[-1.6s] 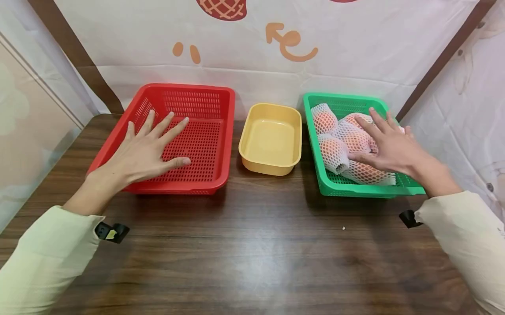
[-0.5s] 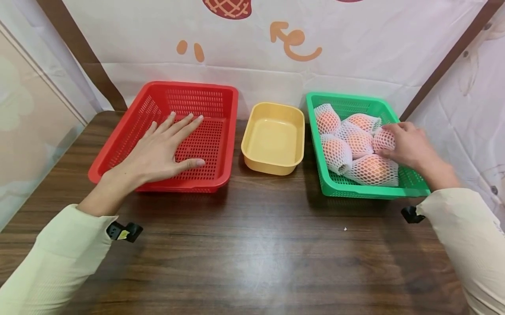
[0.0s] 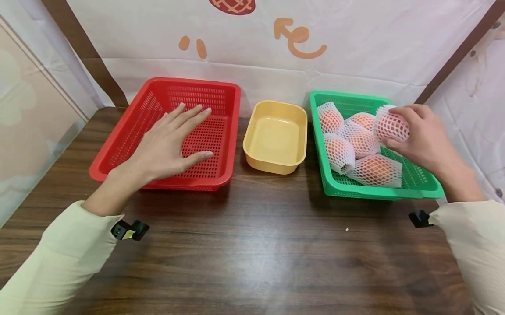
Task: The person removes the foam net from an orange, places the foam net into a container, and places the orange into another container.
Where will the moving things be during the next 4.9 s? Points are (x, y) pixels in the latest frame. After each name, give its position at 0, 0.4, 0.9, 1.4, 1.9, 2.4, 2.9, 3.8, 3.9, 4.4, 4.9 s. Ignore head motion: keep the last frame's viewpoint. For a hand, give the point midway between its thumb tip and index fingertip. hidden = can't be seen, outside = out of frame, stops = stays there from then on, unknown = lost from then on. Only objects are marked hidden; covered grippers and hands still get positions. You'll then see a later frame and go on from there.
orange: (392, 127) (364, 130) (322, 145) (290, 176) (277, 199) (270, 202) (268, 200) (272, 209) stops
white foam net: (391, 125) (363, 128) (321, 144) (289, 174) (275, 198) (268, 204) (268, 200) (273, 205) stops
left hand: (201, 134) (222, 146) (250, 163) (266, 190) (263, 198) (254, 199) (252, 197) (257, 196) (256, 195) (249, 193) (262, 198)
right hand: (377, 127) (348, 131) (307, 147) (276, 172) (264, 188) (263, 196) (263, 192) (269, 191) (269, 190) (262, 194) (268, 195)

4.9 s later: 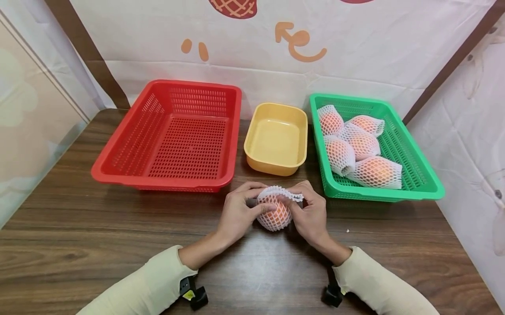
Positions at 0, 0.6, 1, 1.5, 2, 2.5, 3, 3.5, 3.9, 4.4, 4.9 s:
left hand: (265, 199) (254, 194) (251, 193) (262, 197) (254, 193) (255, 194) (261, 193) (249, 195) (250, 196) (262, 196) (249, 195)

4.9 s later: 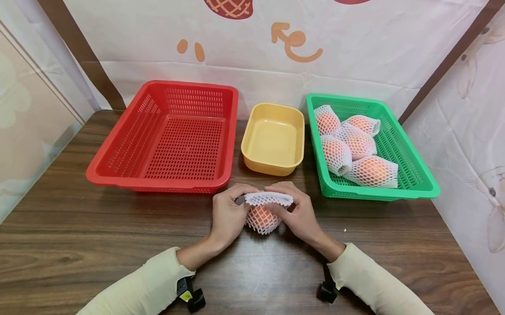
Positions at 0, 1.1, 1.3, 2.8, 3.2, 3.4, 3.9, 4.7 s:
white foam net: (265, 210) (269, 210) (267, 209) (266, 206) (269, 202) (268, 203) (266, 201) (266, 197)
left hand: (245, 196) (252, 197) (246, 195) (246, 195) (255, 197) (255, 201) (252, 195) (252, 197)

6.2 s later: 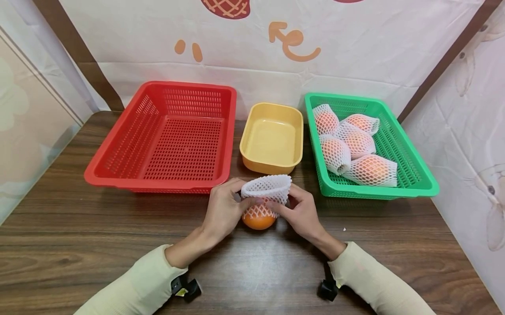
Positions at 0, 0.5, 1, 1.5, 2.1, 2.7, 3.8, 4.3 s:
orange: (260, 214) (261, 214) (259, 214) (260, 213) (259, 215) (253, 209) (166, 91) (168, 63)
white foam net: (265, 194) (269, 193) (266, 190) (273, 181) (282, 170) (293, 134) (272, 106) (272, 112)
left hand: (249, 195) (254, 199) (250, 195) (255, 198) (254, 212) (250, 203) (160, 81) (162, 53)
right hand: (258, 196) (262, 193) (258, 195) (264, 189) (275, 178) (286, 144) (266, 116) (263, 119)

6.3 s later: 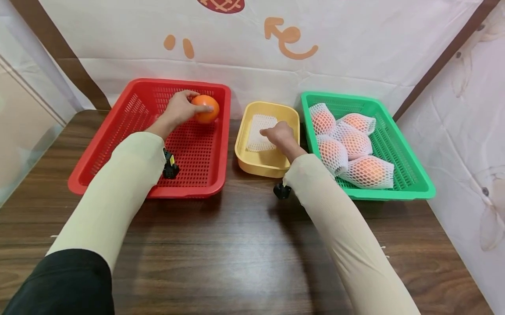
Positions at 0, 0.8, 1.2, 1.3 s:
right hand: (257, 133) (256, 123) (267, 113) (273, 113)

